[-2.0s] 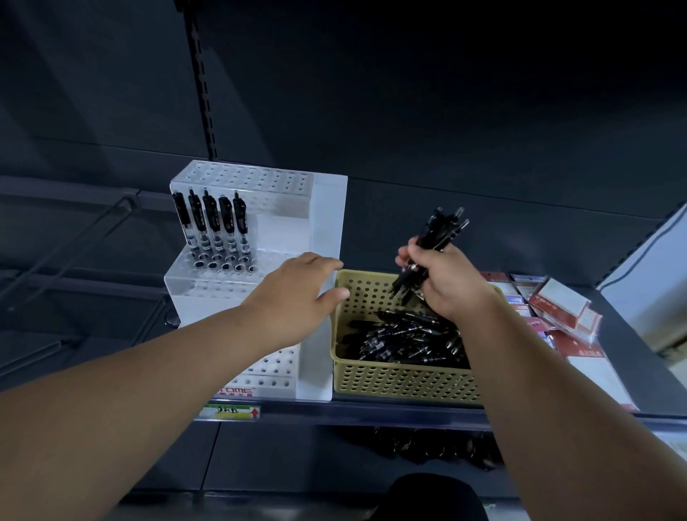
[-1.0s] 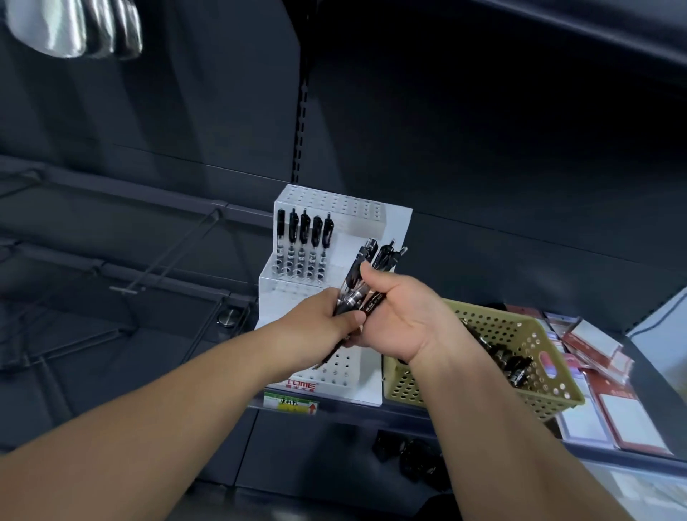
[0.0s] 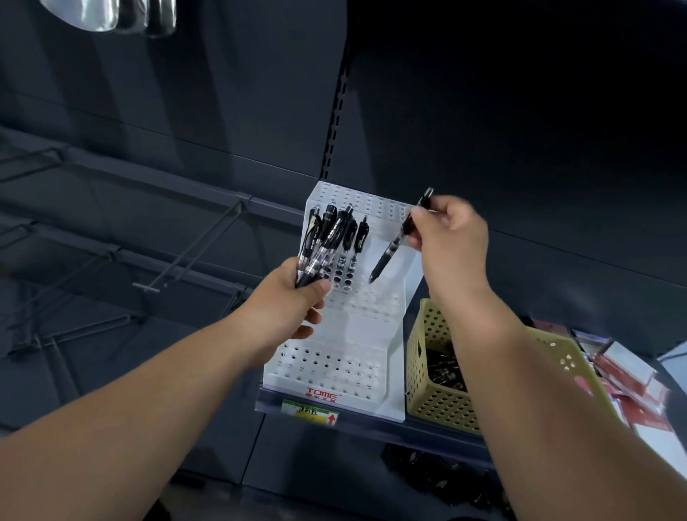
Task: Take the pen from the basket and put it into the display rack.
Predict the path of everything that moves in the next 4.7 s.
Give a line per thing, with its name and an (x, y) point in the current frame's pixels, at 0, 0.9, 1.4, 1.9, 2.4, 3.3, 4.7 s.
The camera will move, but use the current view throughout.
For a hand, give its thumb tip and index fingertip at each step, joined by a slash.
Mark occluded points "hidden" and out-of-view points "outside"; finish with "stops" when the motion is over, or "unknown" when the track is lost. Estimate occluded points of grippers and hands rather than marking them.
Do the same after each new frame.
bunch of black pens: (320, 254) (314, 253) (326, 251) (332, 250) (324, 237) (320, 243) (339, 254)
black gel pen: (400, 235) (369, 248) stops
black gel pen: hidden hidden hidden (374, 253) (412, 230) (383, 250) (386, 250)
left hand: (327, 279)/(326, 277) (320, 276)/(319, 276) (333, 277)/(335, 277) (343, 271)/(344, 273) (330, 259)/(329, 271) (330, 263)/(333, 274) (333, 255)/(340, 277)
right hand: (417, 210)/(418, 201) (375, 229)/(377, 230) (381, 236)/(383, 230) (379, 236)/(375, 237) (425, 205)/(425, 195) (385, 235)/(388, 239) (429, 222)/(423, 227)

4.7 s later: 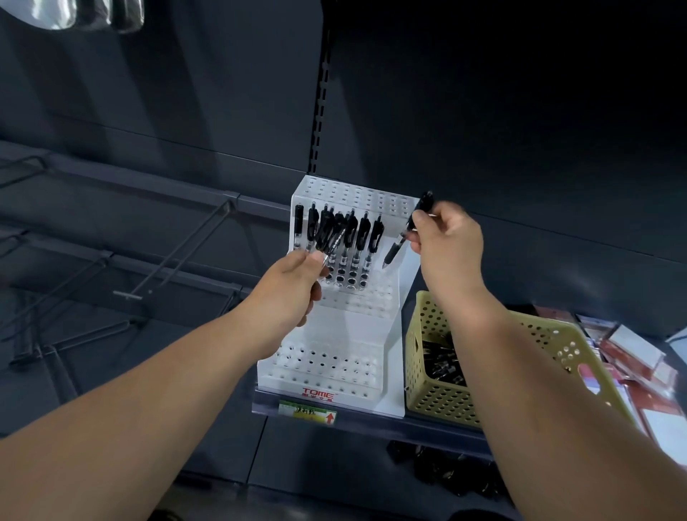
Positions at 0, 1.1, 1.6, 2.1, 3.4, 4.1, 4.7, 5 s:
bunch of black pens: (325, 250) (322, 259) (343, 271) (355, 286) (331, 254) (325, 280) (313, 243) (306, 215)
black gel pen: (408, 230) (385, 247) stops
black gel pen: hidden hidden hidden (376, 279) (397, 251) hidden hidden hidden
left hand: (318, 252)/(328, 274) (318, 278)/(325, 279) (347, 291)/(344, 289) (359, 302)/(364, 300) (321, 270)/(333, 269) (334, 293)/(328, 283) (309, 276)/(291, 263) (280, 271)/(268, 249)
right hand: (418, 213)/(412, 218) (397, 259)/(389, 253) (379, 263)/(370, 262) (380, 279)/(379, 279) (405, 244)/(402, 250) (340, 249)/(332, 250) (324, 230)/(318, 230) (320, 200)/(308, 200)

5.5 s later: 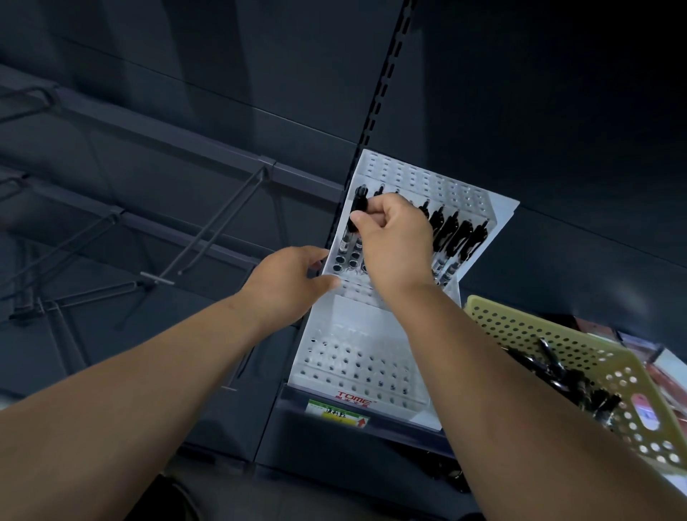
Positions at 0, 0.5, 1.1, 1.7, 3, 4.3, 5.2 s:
bunch of black pens: hidden hidden hidden hidden (550, 366) (438, 379) (375, 308)
left hand: (339, 274)/(335, 252) (337, 274)/(338, 259) (372, 280)/(355, 224) (539, 342)/(522, 284) (556, 357)/(540, 317) (472, 403)/(457, 394) (405, 345)/(382, 321)
right hand: (359, 208)/(359, 206) (360, 212)/(361, 222) (405, 258)/(399, 252) (597, 364)/(579, 337) (579, 372)/(554, 350) (472, 331)/(419, 338) (420, 345)/(394, 316)

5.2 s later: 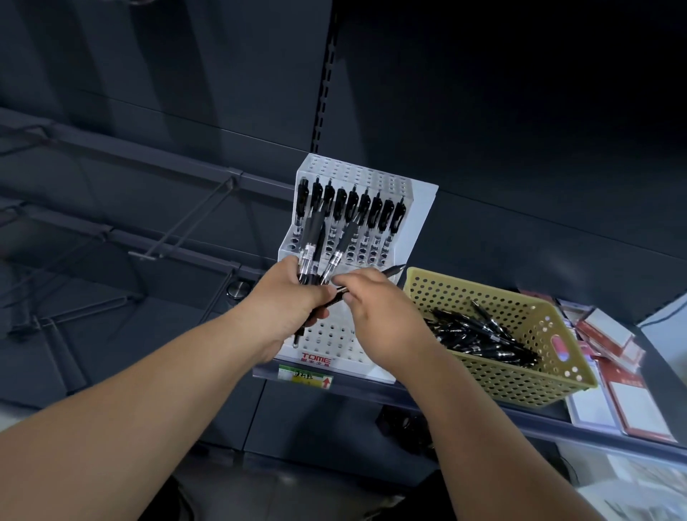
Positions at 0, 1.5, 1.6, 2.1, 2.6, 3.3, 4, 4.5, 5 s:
bunch of black pens: (311, 263) (245, 234) (245, 233) (263, 233) (257, 236) (258, 230) (255, 237) (258, 237) (274, 256)
black gel pen: (360, 285) (311, 211) stops
black gel pen: hidden hidden hidden (323, 230) (334, 251) (322, 192) (324, 213) stops
left hand: (334, 287)/(320, 275) (272, 241)/(265, 237) (272, 247)/(267, 239) (296, 260)/(287, 245) (285, 239)/(287, 240) (278, 237)/(285, 235) (274, 245)/(283, 243) (277, 239)/(286, 249) (312, 247)/(299, 258)
right hand: (350, 290)/(331, 273) (313, 205)/(318, 219) (314, 208)/(318, 220) (305, 235)/(289, 225) (329, 248)/(320, 246) (329, 187)/(322, 187) (323, 212)/(325, 224) (327, 223)/(325, 213) (315, 283)/(291, 261)

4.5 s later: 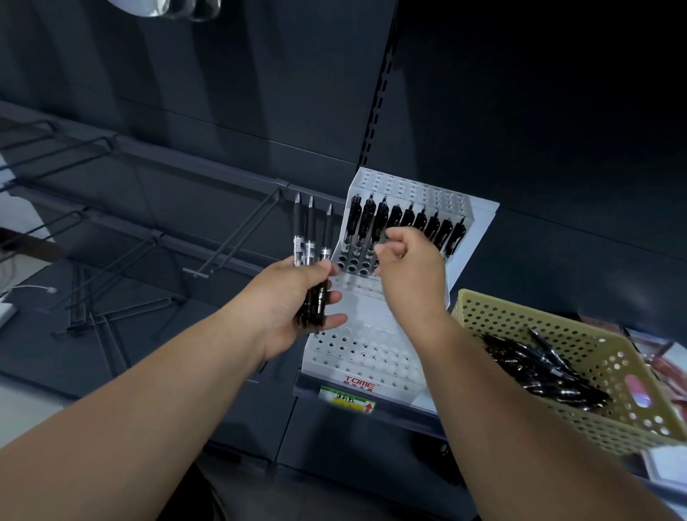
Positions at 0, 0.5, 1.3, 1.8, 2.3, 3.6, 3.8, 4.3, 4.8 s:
bunch of black pens: (311, 260) (330, 284) (324, 276) (322, 259) (322, 265) (322, 263) (326, 261) (337, 277) (350, 289)
black gel pen: hidden (353, 303) (426, 227) (400, 217) (394, 220) (389, 235) stops
left hand: (330, 263)/(339, 273) (370, 275)/(357, 288) (343, 268)/(358, 282) (338, 256)/(350, 263) (335, 261)/(349, 269) (337, 260)/(349, 275) (343, 257)/(352, 275) (350, 284)/(363, 291) (358, 316)/(372, 312)
right hand: (381, 245)/(378, 233) (372, 315)/(349, 291) (441, 211)/(435, 207) (406, 197)/(403, 198) (399, 199)/(398, 200) (393, 225)/(398, 241) (400, 228)/(405, 242) (396, 261)/(389, 267) (395, 307)/(382, 287)

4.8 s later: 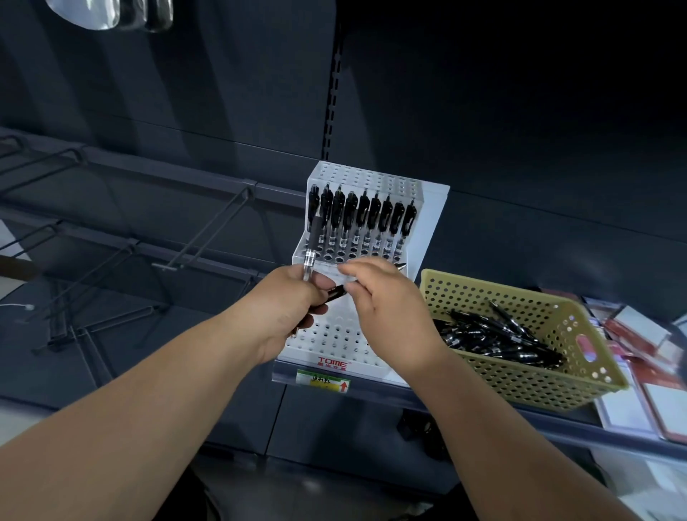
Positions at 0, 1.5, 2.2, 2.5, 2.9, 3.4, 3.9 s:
bunch of black pens: (308, 269) (289, 240) (301, 246) (321, 250) (346, 268) (387, 233) (375, 207)
black gel pen: (360, 283) (368, 208) (360, 222) stops
left hand: (318, 293)/(329, 288) (289, 246)/(295, 260) (303, 254)/(308, 256) (305, 275)/(315, 258) (338, 271)/(334, 262) (327, 255)/(328, 230) (326, 270)/(327, 237)
right hand: (349, 281)/(338, 265) (369, 196)/(376, 218) (360, 222)/(369, 240) (377, 216)/(373, 209) (344, 270)/(333, 258) (389, 218)/(388, 226) (383, 199)/(383, 206)

